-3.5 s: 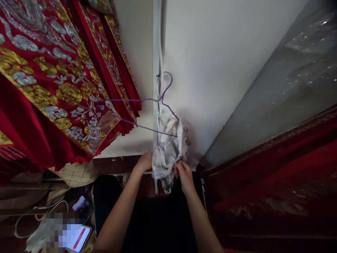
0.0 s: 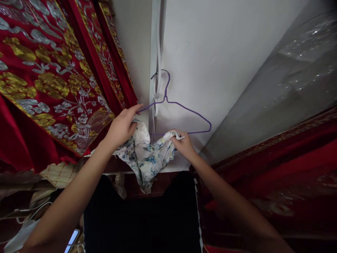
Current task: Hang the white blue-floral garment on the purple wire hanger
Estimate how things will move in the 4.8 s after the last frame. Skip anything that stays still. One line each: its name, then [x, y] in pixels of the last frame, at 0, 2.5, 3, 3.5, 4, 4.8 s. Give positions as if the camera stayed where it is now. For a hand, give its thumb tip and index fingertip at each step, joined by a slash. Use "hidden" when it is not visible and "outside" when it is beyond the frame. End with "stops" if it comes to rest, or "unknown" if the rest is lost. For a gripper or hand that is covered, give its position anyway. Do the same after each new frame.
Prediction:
white blue-floral garment: [147, 156] [96, 181] [142, 140] [141, 147] [141, 148] [151, 145]
purple wire hanger: [167, 114] [124, 129] [156, 92] [152, 104] stops
left hand: [134, 123]/[142, 108] [146, 113]/[147, 115] [125, 163]/[129, 158] [136, 176]/[134, 169] [130, 173]/[118, 167] [156, 172]/[155, 175]
right hand: [170, 137]/[168, 139] [159, 143]/[157, 123] [178, 118]/[183, 98] [157, 159]/[153, 162] [155, 164]/[155, 172] [155, 113]/[155, 121]

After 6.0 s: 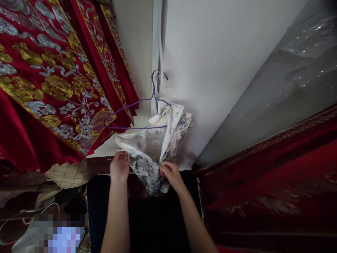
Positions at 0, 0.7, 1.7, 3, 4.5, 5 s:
white blue-floral garment: [155, 148] [157, 167] [148, 161] [145, 157] hidden hidden
right hand: [161, 168]/[162, 174] [170, 155]/[161, 164] [175, 128]/[172, 129] [179, 126]/[187, 114] unknown

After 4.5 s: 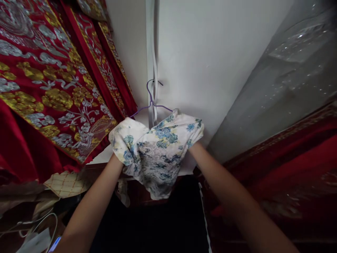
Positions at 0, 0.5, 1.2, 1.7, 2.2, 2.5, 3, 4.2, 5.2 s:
white blue-floral garment: hidden hidden [171, 133] [167, 130] [97, 198] [85, 205] [149, 155] [150, 156] [159, 148]
purple wire hanger: hidden hidden [153, 104] [134, 100] [111, 148] [113, 152] [169, 110] [153, 116] [153, 116]

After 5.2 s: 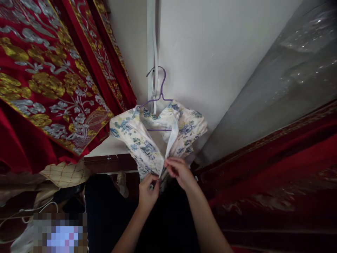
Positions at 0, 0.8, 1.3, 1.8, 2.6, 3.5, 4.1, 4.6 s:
white blue-floral garment: [157, 141] [152, 148] [154, 133] [160, 155] [157, 158] [146, 158] [158, 157] [163, 154]
purple wire hanger: [160, 107] [160, 107] [160, 107] [160, 107] [160, 107] [160, 107] [160, 107] [172, 110]
left hand: [160, 180]/[160, 184] [152, 117]/[154, 106] [92, 110]/[95, 113] [123, 155]/[124, 156] [162, 171]/[169, 169] [129, 172]/[124, 177] [133, 156]/[135, 155] [131, 119]/[132, 125]
right hand: [165, 159]/[165, 167] [165, 111]/[161, 120] [164, 144]/[163, 151] [170, 168]/[171, 177] [164, 149]/[158, 155] [163, 121]/[158, 117] [186, 125]/[187, 129] [184, 129]/[187, 134]

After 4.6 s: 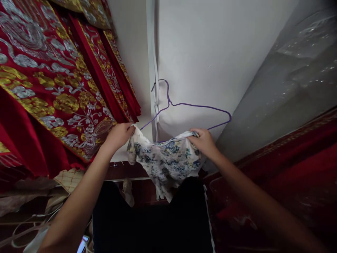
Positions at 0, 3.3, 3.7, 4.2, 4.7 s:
white blue-floral garment: [166, 160] [152, 158] [146, 156] [160, 146] [153, 145]
purple wire hanger: [174, 117] [152, 117] stops
left hand: [136, 127]/[136, 132] [142, 182]/[141, 174] [136, 179]/[128, 174] [162, 179]/[162, 182] [160, 158]/[161, 153]
right hand: [186, 136]/[190, 140] [156, 181]/[157, 182] [159, 177]/[158, 187] [157, 153]/[154, 159] [164, 129]/[161, 136]

